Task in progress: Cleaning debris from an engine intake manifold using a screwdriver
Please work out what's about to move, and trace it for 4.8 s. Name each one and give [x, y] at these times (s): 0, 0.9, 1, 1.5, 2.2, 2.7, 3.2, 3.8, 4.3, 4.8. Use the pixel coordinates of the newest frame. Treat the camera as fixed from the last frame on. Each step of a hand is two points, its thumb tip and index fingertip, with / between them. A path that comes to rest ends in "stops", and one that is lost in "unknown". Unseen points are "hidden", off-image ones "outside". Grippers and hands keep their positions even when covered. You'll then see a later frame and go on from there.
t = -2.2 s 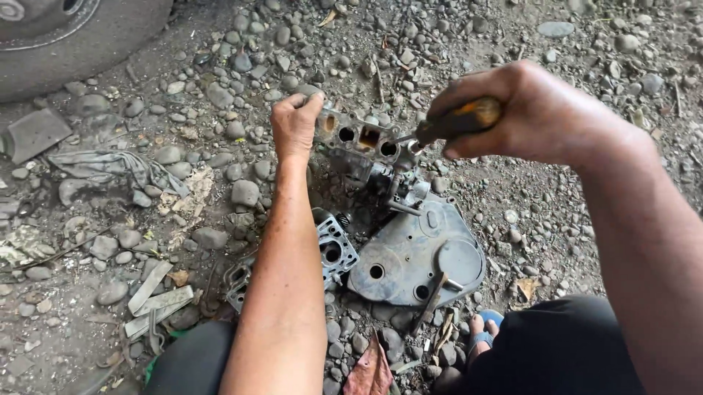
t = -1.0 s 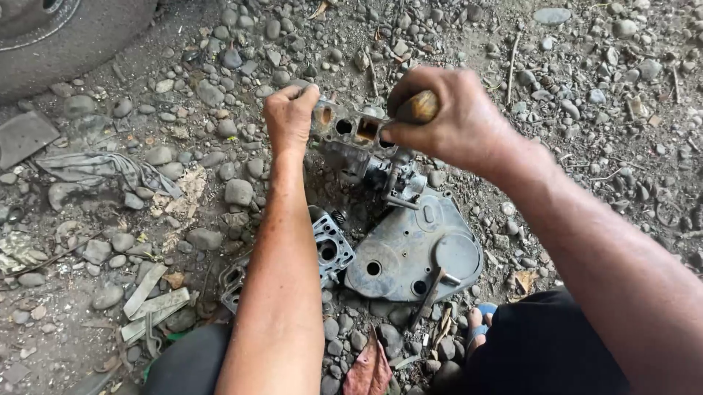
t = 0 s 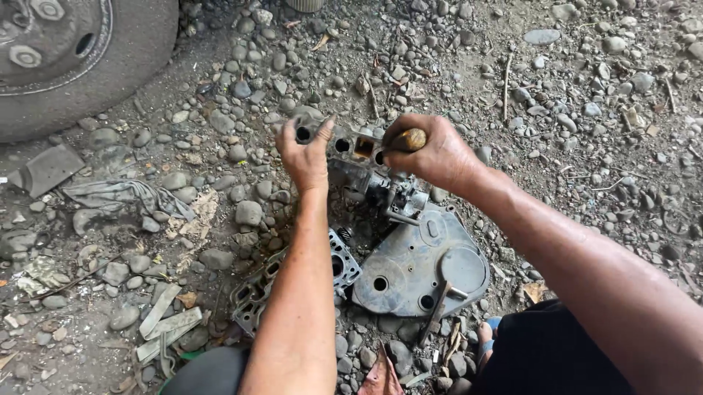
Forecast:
metal engine intake manifold: [359, 166] [353, 164] [354, 162] [366, 163] stops
black and yellow screwdriver: [406, 142] [389, 170] [388, 163] [379, 149] hidden hidden hidden hidden hidden hidden
left hand: [332, 121]/[305, 117] [325, 113]/[313, 111] [324, 112]/[310, 108] [345, 108]/[327, 107] [348, 99]/[337, 93] [350, 94]/[336, 93] [347, 91]/[332, 92] [347, 89]/[334, 89] [339, 90]/[335, 93] [347, 91]/[344, 95]
right hand: [388, 167]/[382, 147] [387, 212]/[356, 169] [382, 203]/[363, 149] [425, 167]/[412, 154] [403, 169]/[376, 144] [415, 180]/[367, 146] [418, 172]/[368, 142] [414, 166]/[370, 144] [413, 170]/[369, 143] [406, 168]/[360, 140]

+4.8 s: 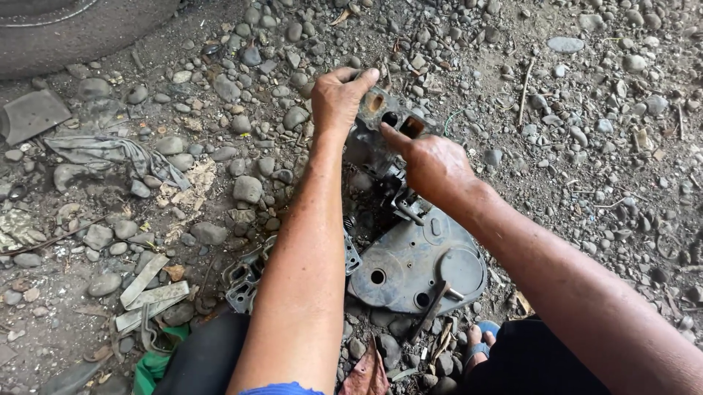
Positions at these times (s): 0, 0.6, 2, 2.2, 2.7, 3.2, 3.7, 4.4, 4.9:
left hand: [378, 71]/[373, 76] [377, 72]/[372, 81] [377, 71]/[360, 71] [376, 78]/[367, 80] [372, 75]/[359, 77] [373, 77]/[360, 77] [378, 74]/[369, 78] stops
right hand: [430, 162]/[384, 126] [418, 149]/[389, 115] [413, 144]/[389, 117] [401, 146]/[392, 115] [414, 146]/[393, 129] [404, 143]/[393, 117] [406, 145]/[385, 117] [404, 145]/[382, 126] [413, 142]/[386, 122]

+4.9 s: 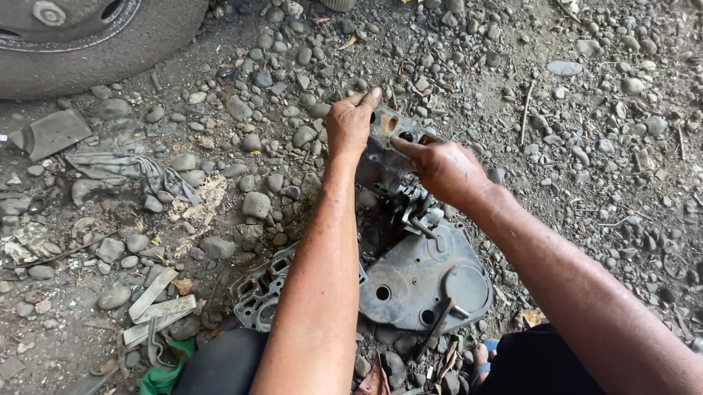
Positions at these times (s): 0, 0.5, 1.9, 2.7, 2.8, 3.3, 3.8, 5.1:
left hand: [379, 87]/[377, 97] [385, 89]/[385, 99] [379, 88]/[381, 95] [386, 91]/[387, 101] [387, 92]/[387, 100] [378, 85]/[382, 94] [377, 87]/[381, 98] [364, 81]/[384, 95]
right hand: [417, 159]/[391, 139] [409, 136]/[395, 112] [404, 145]/[387, 120] [418, 146]/[395, 127] [416, 145]/[395, 123] [424, 148]/[404, 123] [418, 143]/[395, 121] [416, 143]/[396, 122]

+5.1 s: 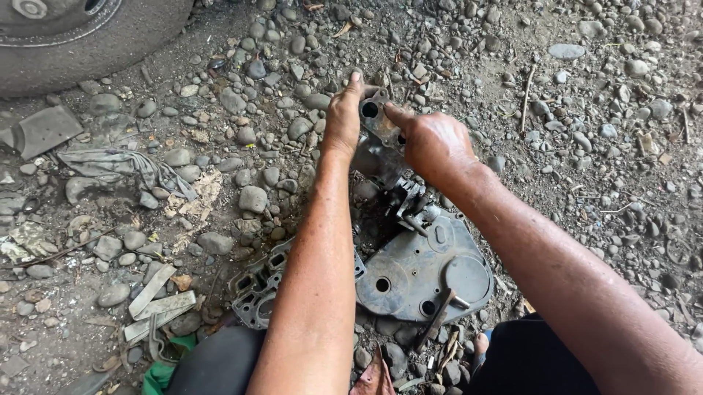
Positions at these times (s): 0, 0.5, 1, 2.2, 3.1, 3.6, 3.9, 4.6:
metal engine intake manifold: [391, 161] [394, 160] [392, 156] [405, 153] [397, 155] stops
left hand: [358, 71]/[380, 85] [359, 72]/[387, 87] [363, 69]/[392, 80] [387, 87]/[377, 92] [363, 94]/[356, 107] [375, 93]/[370, 107] stops
right hand: [413, 135]/[392, 114] [435, 133]/[393, 101] [420, 147]/[377, 116] [440, 171]/[416, 165] [459, 179]/[417, 157] [451, 182]/[411, 159] [449, 185]/[409, 161] [445, 179]/[401, 153]

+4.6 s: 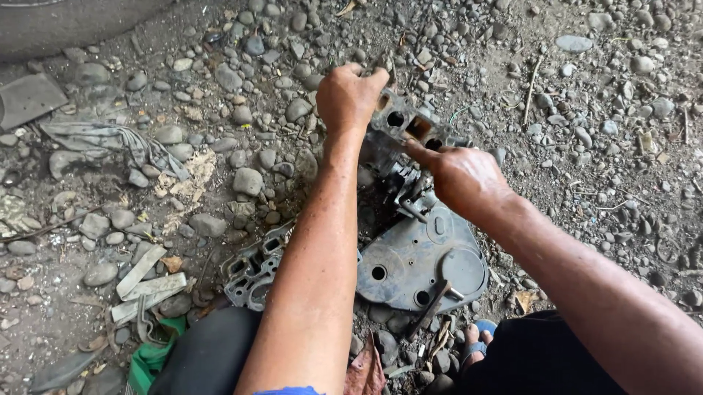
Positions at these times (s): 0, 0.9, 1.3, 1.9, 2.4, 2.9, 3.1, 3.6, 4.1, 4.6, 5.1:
black and yellow screwdriver: hidden hidden hidden hidden hidden hidden hidden hidden [548, 191] [533, 187] [541, 193]
left hand: [377, 75]/[373, 90] [361, 70]/[358, 91] [364, 71]/[357, 90] [367, 75]/[364, 94] [359, 72]/[353, 94] [367, 76]/[361, 80] [366, 82]/[361, 84] [358, 74]/[350, 90] [358, 76]/[352, 91] [357, 73]/[346, 87] [363, 75]/[357, 81]
right hand: [447, 168]/[403, 139] [456, 165]/[410, 144] [444, 165]/[399, 138] [461, 164]/[407, 139] [463, 163]/[427, 147] [440, 170]/[418, 154] [452, 152]/[428, 138] [450, 141]/[428, 135] [456, 153]/[418, 148] [452, 157]/[416, 140] [443, 177]/[420, 174]

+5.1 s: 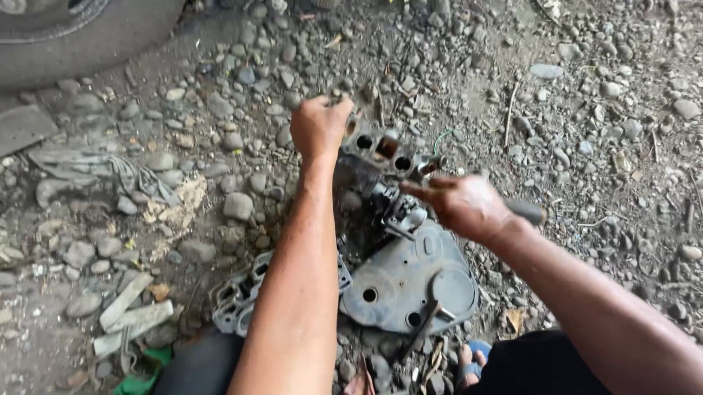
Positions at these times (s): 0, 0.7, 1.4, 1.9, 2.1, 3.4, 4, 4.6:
metal engine intake manifold: [373, 167] [376, 164] [385, 160] [388, 165] [381, 163] [392, 164] [380, 162] [379, 169]
black and yellow screwdriver: [521, 211] [531, 214] [403, 185] hidden hidden [531, 207] [452, 185] [483, 220]
left hand: [350, 101]/[345, 105] [350, 104]/[344, 107] [350, 97]/[345, 115] [361, 104]/[358, 119] [350, 104]/[344, 99] [362, 98]/[363, 116] [342, 101]/[338, 119] [344, 107]/[344, 116]
right hand: [429, 196]/[407, 193] [432, 189]/[406, 190] [423, 194]/[405, 187] [442, 179]/[421, 168] [442, 182]/[421, 168] [435, 176]/[400, 172] [471, 204]/[445, 193] [428, 171]/[426, 163]

